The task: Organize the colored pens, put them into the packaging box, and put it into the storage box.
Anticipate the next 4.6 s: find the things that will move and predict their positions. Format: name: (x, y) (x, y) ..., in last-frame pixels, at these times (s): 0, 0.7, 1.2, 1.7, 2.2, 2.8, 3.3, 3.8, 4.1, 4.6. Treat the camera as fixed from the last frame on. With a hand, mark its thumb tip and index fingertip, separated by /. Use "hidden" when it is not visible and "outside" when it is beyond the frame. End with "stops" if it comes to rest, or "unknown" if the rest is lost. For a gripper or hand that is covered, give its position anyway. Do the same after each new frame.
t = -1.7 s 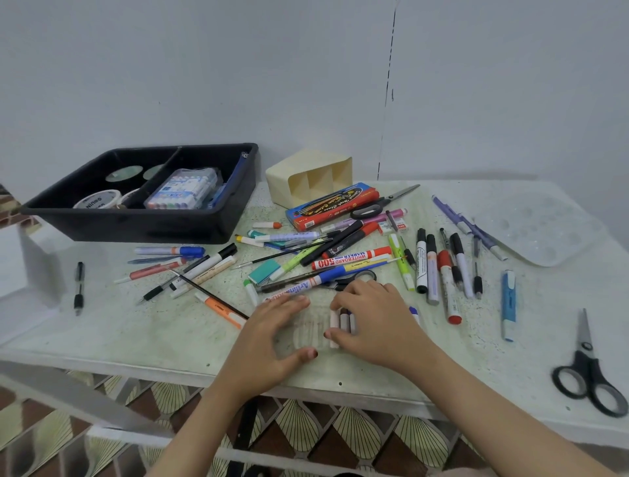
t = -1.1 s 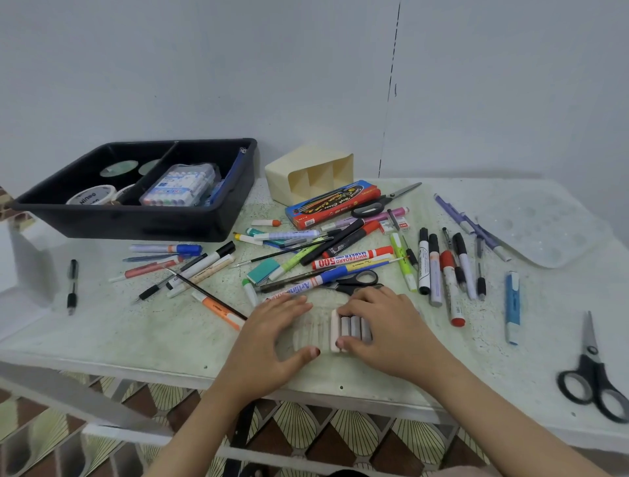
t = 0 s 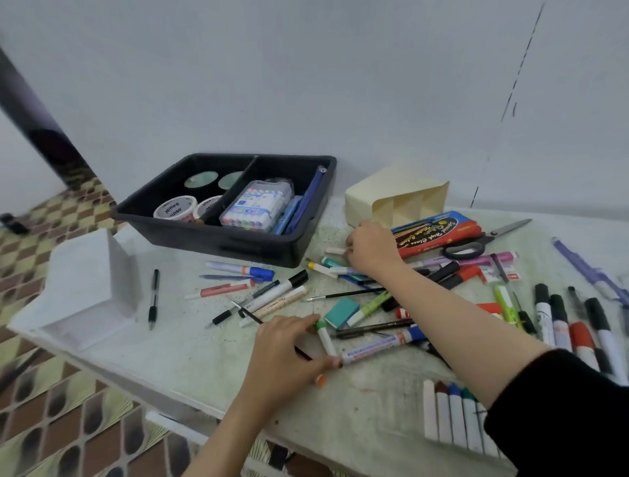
green-capped color tube: (326, 340) (357, 353) (404, 398) (407, 407) stops
orange-capped color tube: (339, 252) (392, 337) (422, 409) (420, 410) (419, 413) (419, 416) (417, 411) stops
yellow-capped color tube: (322, 269) (322, 269) (322, 269) (322, 269) (322, 269) (322, 269) (322, 268) (329, 264) (377, 314) (395, 401)
left hand: (348, 365)/(327, 311) (368, 383)/(360, 318) (415, 432)/(419, 359) (419, 434)/(418, 372) (421, 443)/(417, 376) (403, 422)/(397, 371) (315, 356)/(320, 347) (313, 355)/(317, 347) (341, 363)/(340, 348) (406, 441)/(389, 362)
right hand: (346, 243)/(349, 239) (403, 325)/(404, 310) (418, 383)/(417, 372) (411, 396)/(409, 371) (411, 396)/(410, 378) (406, 385)/(410, 383) (322, 269)/(317, 258) (329, 264)/(333, 263) (374, 310)/(373, 291) (399, 387)/(393, 374)

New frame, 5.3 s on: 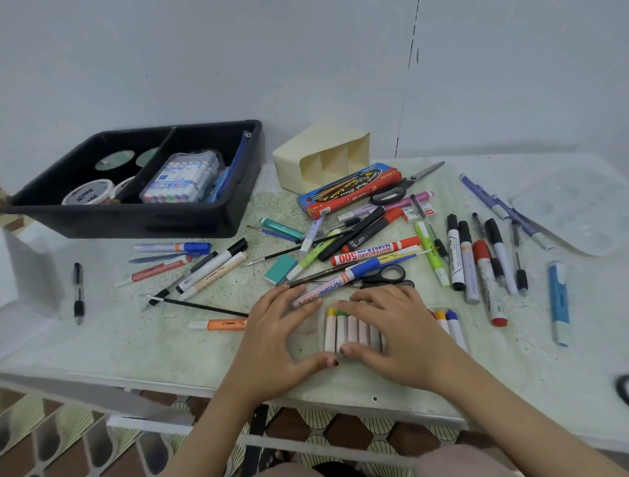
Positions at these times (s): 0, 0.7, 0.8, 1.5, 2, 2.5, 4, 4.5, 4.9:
clear plastic tray of color tubes: (388, 335) (411, 330) (413, 330) (416, 327) (416, 328) (420, 325) (406, 335) (410, 340) (416, 348)
green-capped color tube: (341, 332) (370, 316) (374, 315) (377, 313) (375, 317) (378, 316) hidden hidden hidden
orange-capped color tube: (352, 332) (381, 319) (385, 318) (388, 316) (386, 319) (390, 319) (376, 332) hidden hidden
yellow-capped color tube: (330, 330) (360, 313) (363, 312) (366, 309) (363, 316) (368, 313) hidden hidden hidden
red and blue watercolor box: (349, 190) (351, 187) (351, 187) (351, 218) (319, 279) (283, 290) (291, 325) (311, 335) (318, 345)
left hand: (340, 354)/(324, 295) (339, 204)/(333, 179) (344, 206)/(336, 177) (332, 251)/(343, 197) (320, 316)/(334, 256) (281, 328)/(300, 262) (320, 367)/(331, 292) (347, 382)/(348, 302) (356, 393)/(357, 311)
right hand: (339, 344)/(335, 308) (407, 364)/(393, 301) (408, 363)/(396, 300) (409, 364)/(399, 303) (412, 370)/(399, 303) (417, 362)/(404, 300) (424, 375)/(402, 299) (421, 377)/(406, 307) (426, 395)/(407, 312)

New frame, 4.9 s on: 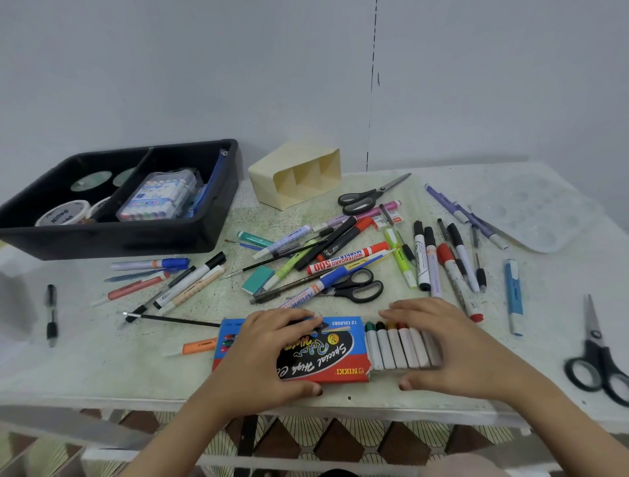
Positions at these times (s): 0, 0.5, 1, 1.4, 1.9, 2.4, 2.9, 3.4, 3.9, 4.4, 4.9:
red and blue watercolor box: (293, 349) (301, 346) (308, 346) (314, 339) (319, 328) (327, 323) (334, 331) (257, 263) (171, 198) (155, 190) (155, 188)
left hand: (329, 392)/(329, 314) (338, 384)/(336, 310) (328, 389)/(330, 310) (338, 380)/(335, 304) (342, 366)/(335, 293) (351, 363)/(341, 289) (308, 315)/(322, 303) (230, 265)/(234, 242) (100, 219)/(99, 199) (80, 224)/(94, 210) (91, 223)/(95, 209)
right hand: (395, 389)/(375, 312) (401, 383)/(381, 305) (401, 383)/(388, 300) (384, 381)/(377, 286) (381, 347)/(389, 271) (381, 316)/(368, 299) (388, 275)/(373, 263) (282, 266)/(273, 246) (180, 197)/(167, 177) (153, 184)/(163, 170) (141, 191)/(168, 169)

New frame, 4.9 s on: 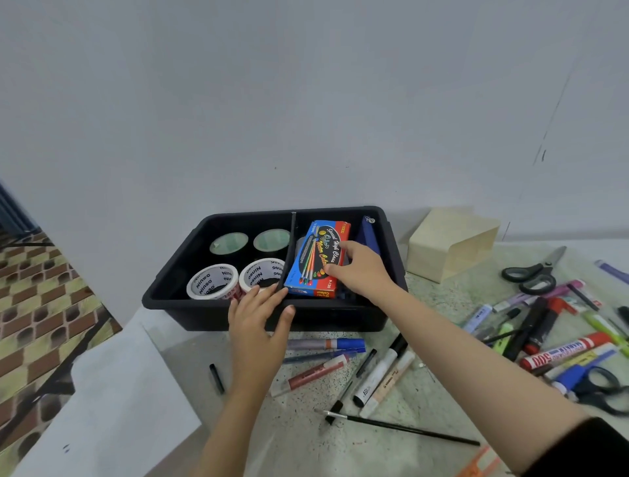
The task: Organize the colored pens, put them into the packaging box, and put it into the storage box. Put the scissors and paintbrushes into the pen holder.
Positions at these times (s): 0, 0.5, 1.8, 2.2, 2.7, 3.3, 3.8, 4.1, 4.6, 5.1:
white paint palette: outside outside outside outside outside (506, 291) (413, 271) (393, 243) (372, 255) (371, 255)
left hand: (291, 302)/(284, 284) (294, 299)/(280, 280) (496, 336)/(498, 325) (560, 378)/(532, 348) (529, 355)/(553, 335) (501, 313)/(503, 286) (371, 305)/(377, 280) (330, 302)/(320, 283) (326, 303)/(318, 280) (484, 273)/(479, 254)
right hand: (323, 264)/(339, 239) (320, 269)/(335, 238) (571, 315)/(559, 289) outside outside (597, 328)/(586, 296) (474, 273)/(466, 253) (431, 227)/(428, 208) (392, 246)/(392, 220) (510, 245)/(510, 235)

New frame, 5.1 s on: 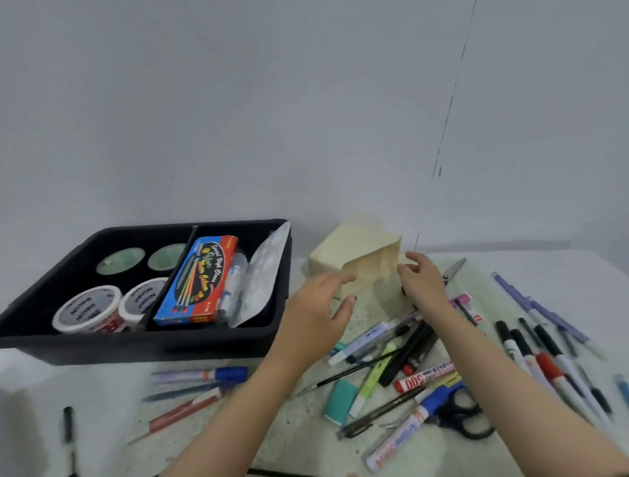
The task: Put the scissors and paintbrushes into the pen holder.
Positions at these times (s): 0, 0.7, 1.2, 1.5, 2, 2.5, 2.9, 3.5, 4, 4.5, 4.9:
cream pen holder: (356, 255) (374, 251) (356, 259) (350, 257) (341, 254) stops
large black-handled scissors: (445, 278) (445, 278) (445, 278) (445, 278) (445, 278) (435, 283) (433, 276) (407, 299) (359, 326) (358, 330) (373, 325)
small black-handled scissors: (447, 416) (447, 416) (447, 416) (447, 416) (447, 416) (447, 416) (447, 416) (447, 416) (456, 415) (462, 442) (487, 407)
left hand: (353, 297)/(354, 276) (345, 245)/(344, 225) (355, 280)/(331, 248) (346, 289)/(320, 250) (341, 285)/(314, 249) (346, 297)/(326, 256) (373, 288)/(363, 247) (473, 326)/(485, 315) (405, 323)/(440, 321) (403, 328)/(432, 325) (416, 327)/(441, 326)
right hand: (399, 262)/(404, 250) (385, 258)/(407, 228) (377, 270)/(383, 239) (360, 272)/(375, 235) (355, 272)/(365, 235) (428, 306)/(423, 299) (440, 277)/(433, 277) (457, 238)/(438, 243) (467, 391)/(492, 390) (490, 458)/(505, 433) (517, 382)/(518, 380)

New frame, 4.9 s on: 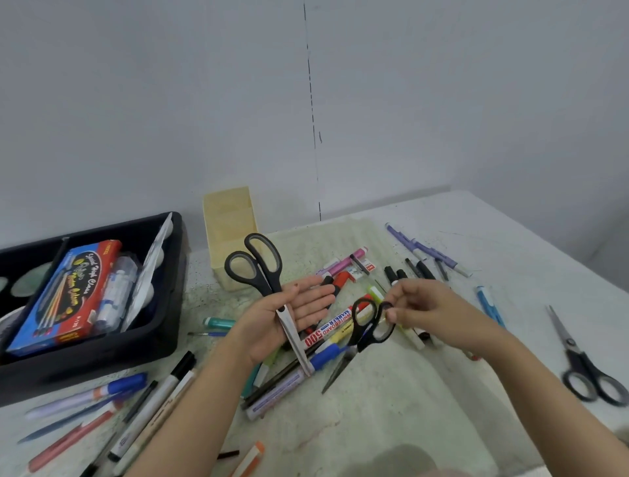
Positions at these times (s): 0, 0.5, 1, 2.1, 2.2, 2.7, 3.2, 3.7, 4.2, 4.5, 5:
large black-handled scissors: (275, 297) (364, 313) (387, 314) (375, 307) (369, 312) (363, 321) (363, 322) (338, 317) (296, 302) (289, 222) (237, 152)
small black-handled scissors: (356, 343) (366, 292) (380, 293) (368, 290) (361, 293) (360, 303) (360, 304) (338, 303) (301, 289) (293, 217) (240, 146)
black scissors with round handles: (578, 359) (583, 369) (588, 378) (496, 264) (458, 293) (394, 300) (386, 299) (354, 293) (307, 273) (291, 204) (233, 131)
left hand: (301, 289)/(325, 282) (407, 319)/(425, 323) (411, 304)/(445, 324) (399, 288)/(425, 310) (393, 291)/(421, 316) (397, 298)/(432, 335) (403, 321)/(426, 342) (377, 322)/(402, 342) (329, 299)/(339, 296) (227, 269)/(234, 252) (235, 270)/(216, 242)
right hand: (383, 315)/(384, 313) (381, 252)/(383, 252) (537, 322)/(557, 314) (484, 263)/(483, 235) (448, 276)/(434, 242) (385, 276)/(370, 244) (368, 266)/(362, 232) (340, 278)/(326, 260) (303, 263)/(288, 234) (294, 200)/(284, 179) (237, 127)/(228, 102)

